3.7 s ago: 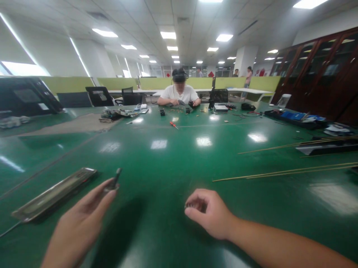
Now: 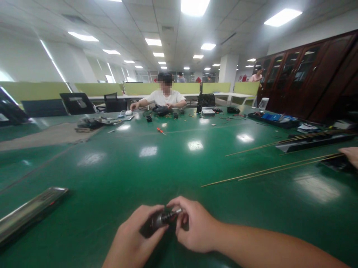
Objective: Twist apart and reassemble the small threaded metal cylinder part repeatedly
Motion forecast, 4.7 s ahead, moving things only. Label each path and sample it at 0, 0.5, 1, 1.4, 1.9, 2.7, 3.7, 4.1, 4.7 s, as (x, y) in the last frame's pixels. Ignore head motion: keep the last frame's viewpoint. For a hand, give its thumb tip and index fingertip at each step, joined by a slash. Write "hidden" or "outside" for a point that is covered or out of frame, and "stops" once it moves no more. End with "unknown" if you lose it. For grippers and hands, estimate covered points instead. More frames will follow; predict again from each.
small threaded metal cylinder part: (163, 218) (162, 224) (165, 228) stops
left hand: (165, 224)/(166, 209) (164, 230)/(166, 218) (167, 233)/(171, 221) stops
right hand: (178, 233)/(166, 211) (170, 234)/(167, 224) (173, 231)/(171, 228) (173, 232)/(172, 231) (173, 233)/(172, 230) (173, 233)/(174, 230) stops

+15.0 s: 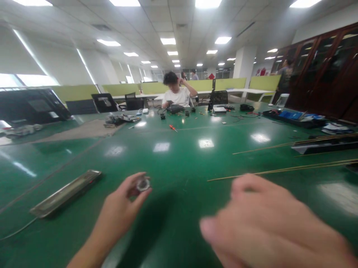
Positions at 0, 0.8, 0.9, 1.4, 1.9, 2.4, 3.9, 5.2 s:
small threaded metal cylinder part: (142, 184) (185, 206) (186, 206) (185, 208) (185, 208) (185, 206) stops
left hand: (150, 189)/(145, 178) (184, 212)/(189, 198) (184, 211)/(188, 203) (186, 213)/(189, 206) (185, 212)/(187, 203) (184, 211)/(187, 202) (184, 212)/(186, 202) (182, 210)/(184, 200)
right hand: (221, 239)/(205, 210) (194, 215)/(189, 209) (193, 214)/(188, 209) (190, 214)/(190, 213) (190, 214)/(190, 213) (190, 211)/(191, 210) stops

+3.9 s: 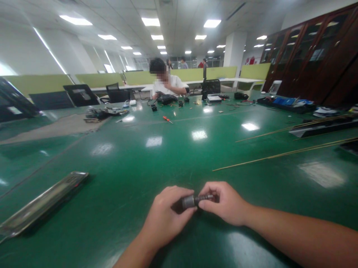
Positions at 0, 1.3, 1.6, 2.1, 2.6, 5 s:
left hand: (192, 207)/(194, 196) (191, 205)/(192, 194) (190, 205)/(192, 194) (189, 203)/(190, 192) (188, 202)/(189, 191) (144, 261)/(142, 234)
right hand: (200, 206)/(201, 203) (200, 204)/(202, 202) (200, 203)/(202, 202) (200, 201)/(202, 200) (200, 199)/(203, 197) (200, 219)/(197, 211)

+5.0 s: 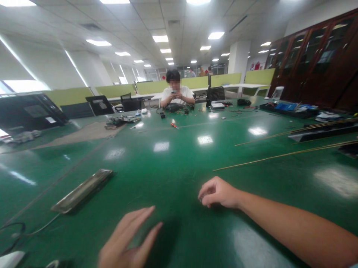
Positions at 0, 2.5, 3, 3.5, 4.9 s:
small threaded metal cylinder part: hidden (147, 190) (188, 190) (192, 192) (196, 195)
left hand: (159, 228)/(158, 209) (153, 194)/(151, 182) (190, 197)/(190, 182) (192, 197)/(196, 187) (197, 201)/(199, 193)
right hand: (200, 204)/(199, 200) (200, 204)/(196, 196) (204, 195)/(199, 175) (201, 202)/(198, 193) (203, 199)/(200, 197)

